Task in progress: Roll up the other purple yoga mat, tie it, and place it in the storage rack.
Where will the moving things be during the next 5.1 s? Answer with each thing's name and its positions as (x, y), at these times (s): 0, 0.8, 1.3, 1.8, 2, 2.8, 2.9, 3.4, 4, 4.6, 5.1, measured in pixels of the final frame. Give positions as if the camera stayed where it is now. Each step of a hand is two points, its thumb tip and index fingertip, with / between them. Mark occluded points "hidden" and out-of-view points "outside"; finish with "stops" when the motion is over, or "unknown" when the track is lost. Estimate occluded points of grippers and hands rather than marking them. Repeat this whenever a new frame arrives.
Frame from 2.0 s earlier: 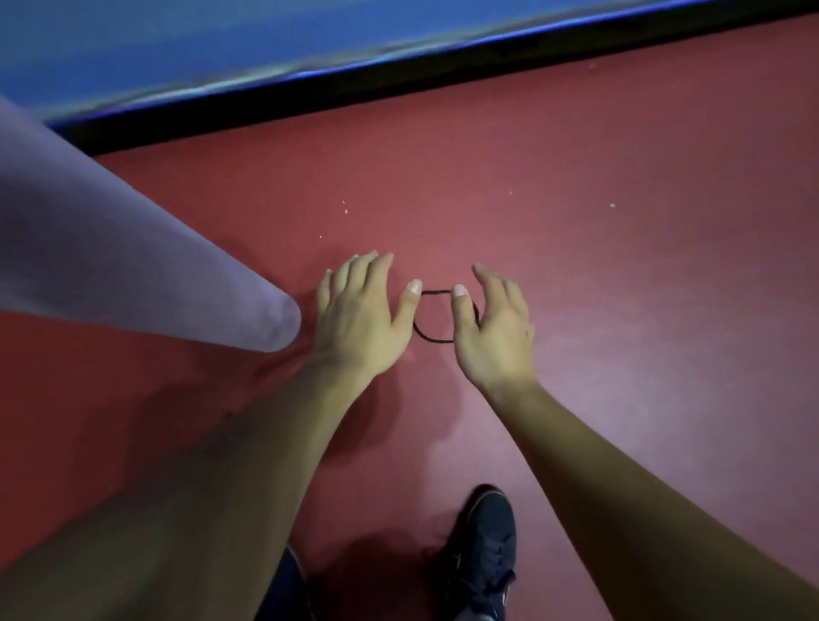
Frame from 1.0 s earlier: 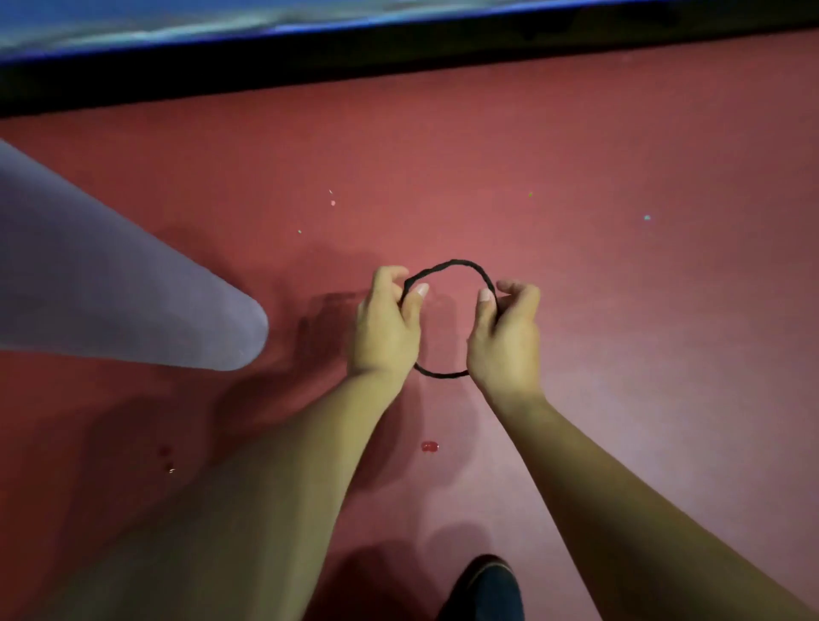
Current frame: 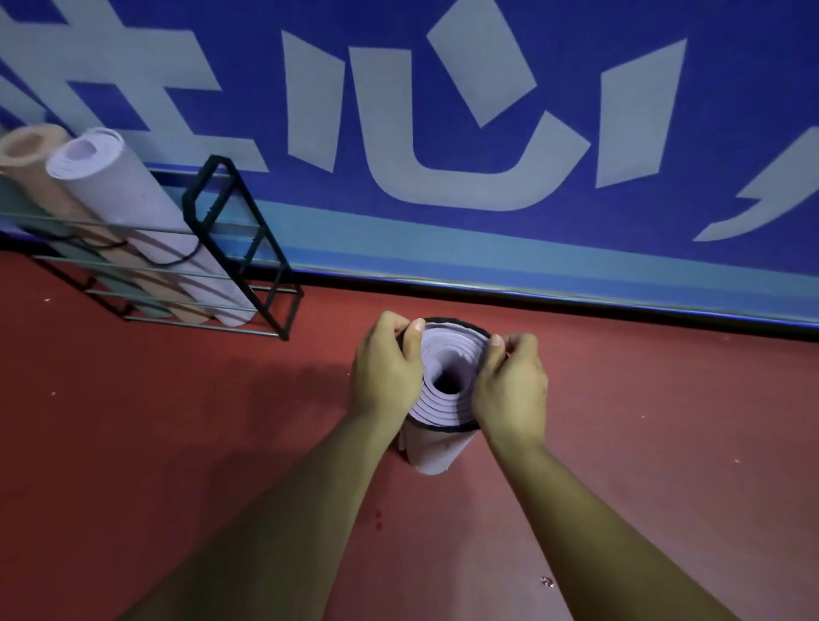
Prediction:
black elastic loop: (448, 374) (455, 373) (458, 407) (468, 402) (483, 397) (468, 379) (464, 382) (464, 366) (486, 358) (482, 344) (487, 343)
rolled purple yoga mat: (442, 403) (450, 398) (450, 395) (462, 399) (465, 398) (454, 398) (449, 401) (454, 397) (473, 392) (469, 387) (477, 385)
left hand: (414, 321)/(408, 339) (414, 316)/(411, 313) (442, 351)/(425, 327) (444, 365)/(435, 330) (446, 366)/(437, 329) (462, 369)/(427, 371) (460, 371)/(422, 373) (461, 363)/(428, 374) (480, 375)/(447, 382) (492, 339)/(467, 293) (478, 329)/(465, 307)
right hand: (500, 337)/(497, 347) (494, 354)/(493, 346) (481, 368)/(515, 340) (487, 373)/(524, 341) (482, 388)/(518, 351) (469, 395)/(486, 402) (464, 393)/(482, 402) (467, 389)/(484, 408) (520, 365)/(532, 361) (528, 357)/(519, 350) (513, 329)/(511, 316)

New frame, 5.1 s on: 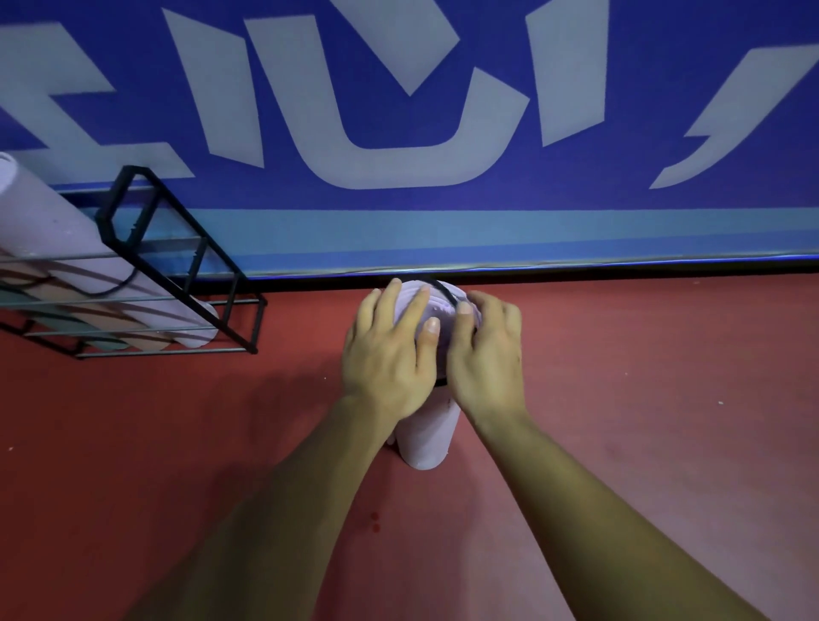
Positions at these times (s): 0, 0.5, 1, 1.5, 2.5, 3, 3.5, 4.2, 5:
black elastic loop: (438, 330) (430, 341) (436, 373) (419, 378) (432, 384) (443, 389) (435, 384) (444, 394) (426, 459)
rolled purple yoga mat: (431, 378) (424, 376) (422, 391) (416, 400) (426, 404) (434, 405) (429, 405) (434, 416) (417, 420)
left hand: (427, 316)/(416, 293) (423, 321)/(408, 296) (429, 346)/(413, 318) (401, 363)/(396, 336) (422, 358)/(388, 321) (451, 348)/(449, 315) (436, 334)/(438, 307) (429, 343)/(437, 314) (380, 387)/(382, 339)
right hand: (465, 310)/(463, 296) (477, 289)/(477, 304) (484, 316)/(477, 329) (439, 325)/(438, 307) (455, 328)/(463, 346) (484, 311)/(484, 339) (482, 343)/(475, 326) (508, 345)/(496, 366) (449, 355)/(465, 322)

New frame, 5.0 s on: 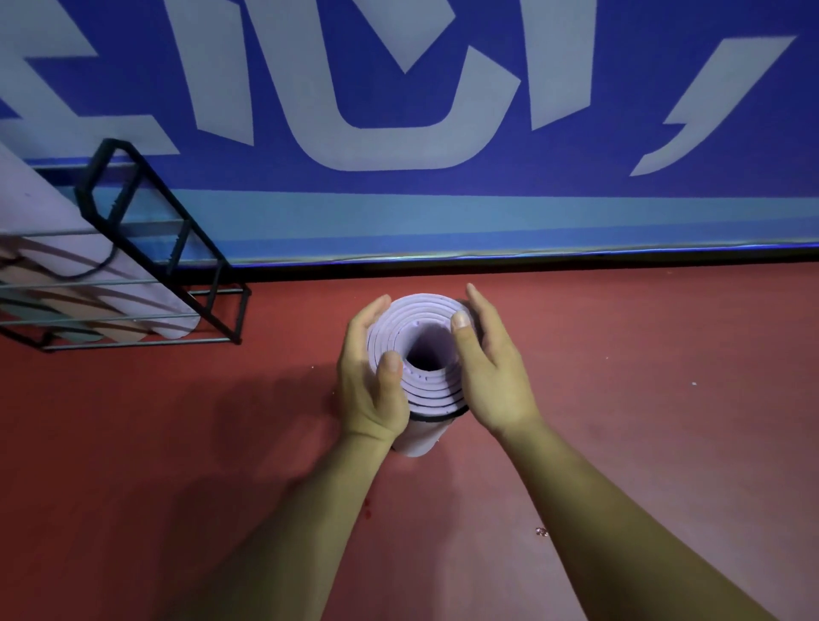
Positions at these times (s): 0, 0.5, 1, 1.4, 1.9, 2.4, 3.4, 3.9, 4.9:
black elastic loop: (433, 415) (438, 411) (443, 407) (428, 388) (419, 392) (425, 402) (420, 417) stops
rolled purple yoga mat: (422, 378) (430, 388) (436, 397) (426, 394) (418, 401) (422, 408) (417, 417) (420, 405) (420, 403)

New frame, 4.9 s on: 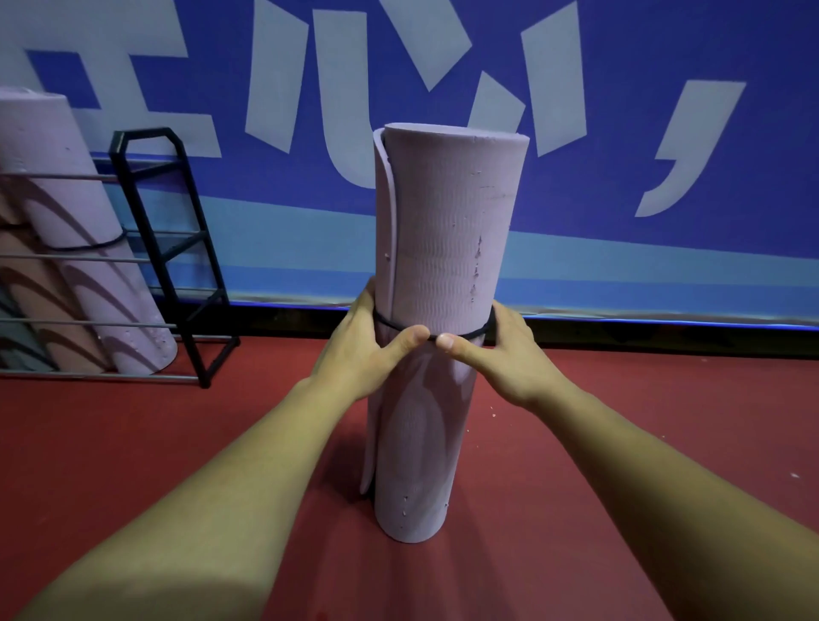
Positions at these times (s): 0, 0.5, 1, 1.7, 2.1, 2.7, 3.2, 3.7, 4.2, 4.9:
black elastic loop: (434, 334) (435, 342) (432, 352) (440, 352) (440, 352) (395, 263) outside outside outside outside
rolled purple yoga mat: (431, 333) (432, 332) (431, 331) (437, 323) (441, 262) (367, 35) outside outside outside outside
left hand: (428, 325)/(385, 272) (430, 324)/(382, 272) (423, 323)/(372, 275) (445, 239)/(368, 203) (443, 118)/(362, 130) outside outside outside outside outside
right hand: (438, 334)/(456, 301) (439, 327)/(453, 299) (437, 331)/(459, 288) (476, 231)/(483, 229) (496, 129)/(498, 164) outside outside outside outside outside

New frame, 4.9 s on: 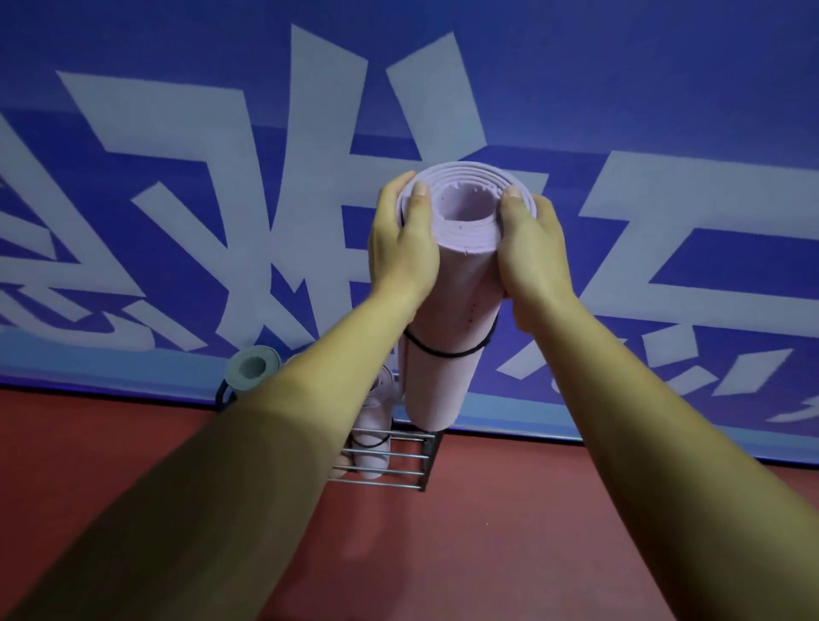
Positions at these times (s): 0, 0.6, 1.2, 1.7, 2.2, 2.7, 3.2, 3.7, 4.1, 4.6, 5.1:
black elastic loop: (449, 352) (442, 319) (430, 342) (430, 337) (429, 348) (419, 380) (419, 373) (426, 378) (422, 384) (418, 382) hidden
rolled purple yoga mat: (452, 305) (448, 266) (432, 293) (431, 285) (432, 296) (422, 327) (421, 318) (431, 321) (428, 325) (423, 325) (419, 356)
left hand: (416, 189)/(416, 177) (424, 162)/(424, 152) (402, 214)/(403, 207) (411, 202)/(411, 196) (413, 221)/(415, 212) (405, 282)/(404, 267) (401, 275)/(406, 263) (411, 278)/(417, 266) (407, 286)/(412, 273) (417, 286)/(418, 271) (412, 351)/(409, 343)
right hand: (512, 192)/(500, 191) (508, 171)/(494, 172) (471, 219)/(467, 219) (477, 211)/(466, 226) (475, 228)/(466, 234) (451, 284)/(459, 281) (444, 279)/(456, 268) (461, 282)/(469, 275) (457, 289)/(466, 279) (438, 288)/(446, 274) (428, 351)/(438, 336)

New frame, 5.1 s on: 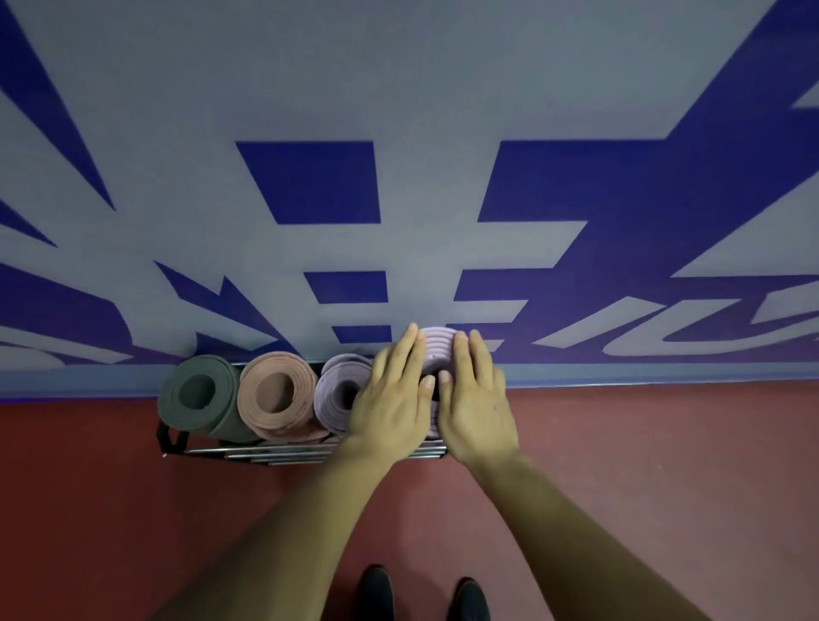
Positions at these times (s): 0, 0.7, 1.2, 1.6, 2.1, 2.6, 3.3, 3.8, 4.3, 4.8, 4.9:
rolled purple yoga mat: (435, 375) (435, 372) (439, 370) (434, 386) (429, 388) (431, 382) (428, 391) (428, 382) (428, 381) (425, 389) (425, 389)
left hand: (423, 374)/(415, 349) (425, 359)/(418, 322) (424, 341)/(418, 311) (424, 371)/(420, 344) (413, 379)/(409, 356) (404, 373)/(398, 355) (396, 382)/(396, 356) (399, 377)/(399, 357) (396, 371)/(397, 354) (302, 383)/(304, 361) (299, 379)/(305, 359)
right hand: (449, 371)/(460, 337) (453, 348)/(459, 317) (460, 345)/(472, 314) (449, 374)/(463, 348) (429, 380)/(439, 356) (424, 373)/(439, 349) (412, 386)/(433, 357) (420, 373)/(440, 349) (420, 373)/(441, 347) (314, 396)/(346, 351) (318, 390)/(344, 354)

